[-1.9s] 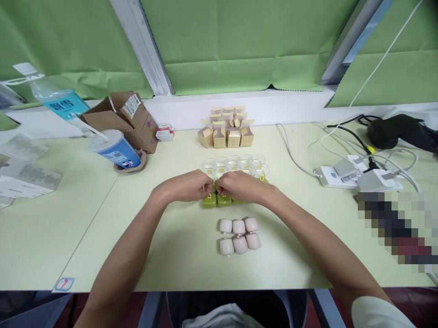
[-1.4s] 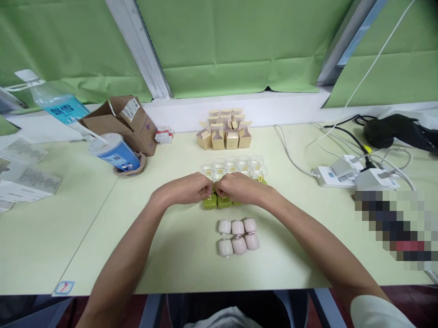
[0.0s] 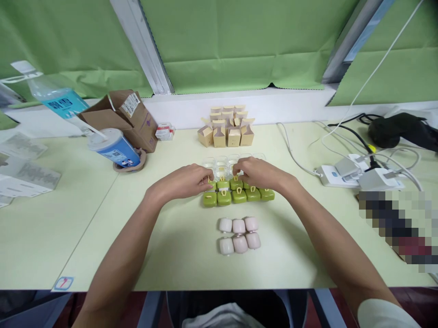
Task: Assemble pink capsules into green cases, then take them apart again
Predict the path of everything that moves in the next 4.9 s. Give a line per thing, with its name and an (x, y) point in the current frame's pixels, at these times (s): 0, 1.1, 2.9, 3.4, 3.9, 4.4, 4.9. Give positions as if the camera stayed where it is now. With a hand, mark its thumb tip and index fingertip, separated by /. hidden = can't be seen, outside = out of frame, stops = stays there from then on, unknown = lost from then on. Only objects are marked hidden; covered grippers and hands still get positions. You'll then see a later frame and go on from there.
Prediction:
green case with loop: (236, 183) (236, 188) hidden (228, 179) (206, 150) (213, 154) (225, 167)
green case with loop: (239, 196) (239, 196) hidden hidden (278, 185) (278, 185) hidden
pale pink capsule: (225, 225) (225, 225) (225, 225) (225, 225) (222, 228) (223, 216) (234, 159)
left hand: (212, 186)/(209, 188) (207, 172)/(211, 173) (226, 182)/(227, 182) (245, 190)/(241, 167) (201, 137)/(204, 147) (217, 156)/(220, 141) (235, 184)/(226, 154)

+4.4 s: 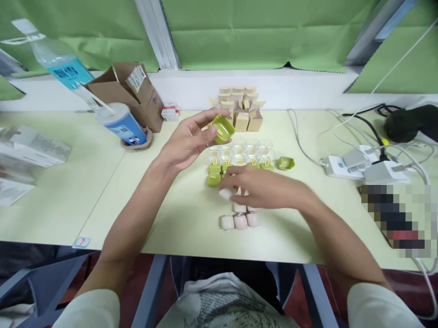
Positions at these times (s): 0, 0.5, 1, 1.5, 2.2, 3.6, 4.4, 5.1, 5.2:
green case with loop: (222, 129) (237, 143) (242, 146) (243, 148) (245, 146) (234, 152) (236, 147) (267, 110) (249, 130)
pale pink capsule: (227, 193) (245, 136) (246, 142) (247, 143) (243, 137) (232, 147) (235, 142) (254, 112) (241, 133)
left hand: (228, 129)/(230, 118) (244, 159)/(235, 131) (241, 161)/(238, 131) (242, 168)/(241, 131) (239, 169)/(232, 126) (246, 159)/(249, 137) (245, 155)/(243, 134) (231, 134)/(233, 126) (231, 135)/(231, 122)
right hand: (235, 195)/(224, 194) (241, 145)/(232, 119) (245, 145)/(235, 135) (241, 147)/(241, 144) (241, 142)/(235, 132) (244, 153)/(238, 145) (249, 146)/(241, 136) (251, 130)/(255, 104) (246, 144)/(245, 123)

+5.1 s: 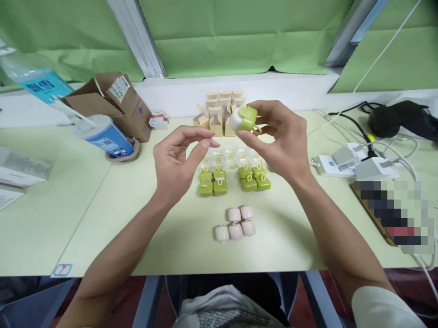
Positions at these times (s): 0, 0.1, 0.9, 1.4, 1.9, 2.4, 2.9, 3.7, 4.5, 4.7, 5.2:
green case with loop: (248, 118) (234, 139) (232, 175) stops
green case with loop: hidden hidden (279, 165) (279, 165) (279, 165) (279, 165) (279, 165) (279, 165) (279, 165) (280, 164) (297, 162)
pale pink capsule: (236, 120) (226, 142) hidden hidden (233, 179) stops
pale pink capsule: (222, 233) (222, 233) (222, 233) (222, 233) (222, 233) (222, 233) (222, 233) (222, 233) (222, 233) (221, 232) (213, 224)
left hand: (214, 144)/(216, 136) (215, 145)/(214, 132) (209, 162)/(216, 159) (210, 165)/(220, 162) (206, 159)/(215, 158) (202, 157)/(209, 157) (203, 158)/(209, 157) (204, 158)/(210, 157) (227, 243)/(226, 213) (220, 238)/(225, 223) (215, 234)/(216, 220)
right hand: (235, 138)/(238, 112) (233, 152)/(230, 130) (240, 175)/(234, 172) (237, 171)/(232, 174) (240, 155)/(232, 155) (235, 155)/(228, 154) (235, 154)/(229, 152) (231, 166)/(229, 165) (284, 159)/(283, 159) (276, 170)/(277, 155) (285, 166)/(294, 153)

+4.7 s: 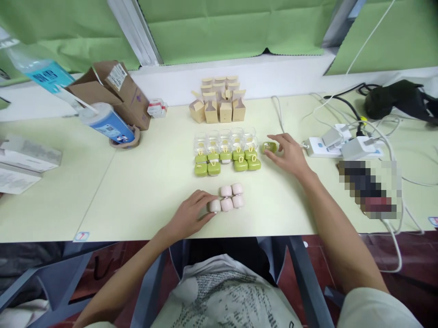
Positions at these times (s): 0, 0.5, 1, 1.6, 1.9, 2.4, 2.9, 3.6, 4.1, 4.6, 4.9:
green case with loop: (270, 147) (283, 142) (228, 149) (227, 169) (226, 171) (224, 172) stops
pale pink capsule: (214, 206) (206, 198) (216, 156) (217, 171) (217, 173) (219, 176) (221, 179) stops
left hand: (213, 212)/(217, 198) (207, 206)/(209, 194) (222, 168)/(215, 150) (220, 177)/(215, 167) (220, 178)/(214, 168) (226, 184)/(216, 171) (224, 182)/(225, 172) stops
right hand: (266, 152)/(268, 138) (272, 147)/(281, 134) (232, 159)/(226, 141) (229, 177)/(223, 159) (229, 178)/(221, 162) (223, 185)/(218, 161) (228, 185)/(224, 177) (226, 190)/(227, 183) (226, 187)/(228, 183) stops

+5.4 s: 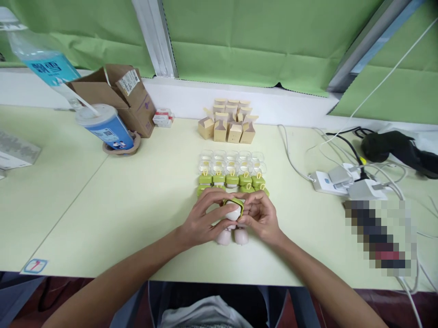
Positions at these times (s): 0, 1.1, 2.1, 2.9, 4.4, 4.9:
green case with loop: (236, 204) (258, 189) (239, 189) (232, 192) stops
green case with loop: (245, 179) hidden hidden hidden (245, 188) (247, 189)
pale pink capsule: (233, 212) (249, 188) hidden hidden hidden hidden
left hand: (236, 222)/(238, 209) (220, 212)/(228, 210) (194, 172)/(194, 172) (200, 175)/(200, 175) (194, 172)/(194, 171) (193, 172)/(194, 170)
right hand: (238, 219)/(247, 205) (253, 196)/(254, 180) (238, 197)/(235, 185) (233, 197)/(229, 189) (244, 204)/(243, 192) (247, 203)/(243, 189)

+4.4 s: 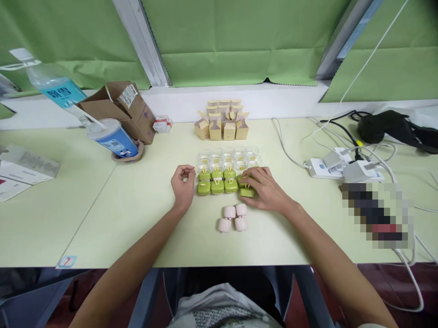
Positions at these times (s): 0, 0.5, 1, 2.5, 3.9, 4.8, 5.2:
green case with loop: (247, 191) (251, 191) (249, 197) (265, 207) stops
green case with loop: (242, 180) (246, 183) (243, 187) (252, 183) stops
green case with loop: hidden hidden hidden (268, 171) (285, 160) (284, 149) (255, 134)
green case with loop: hidden hidden hidden (262, 169) (275, 174) stops
pale pink capsule: (229, 211) (229, 211) (229, 211) (229, 211) hidden hidden (232, 138)
left hand: (193, 170)/(194, 169) (193, 170)/(193, 169) (193, 171)/(194, 169) (215, 195)/(219, 198) (266, 192)/(264, 188) (223, 204)/(230, 208) (241, 149)/(233, 132)
right hand: (242, 195)/(239, 184) (245, 194)/(239, 182) (246, 193)/(239, 180) (268, 166)/(263, 160) (287, 153)/(286, 160) (295, 144)/(284, 132) (264, 129)/(250, 117)

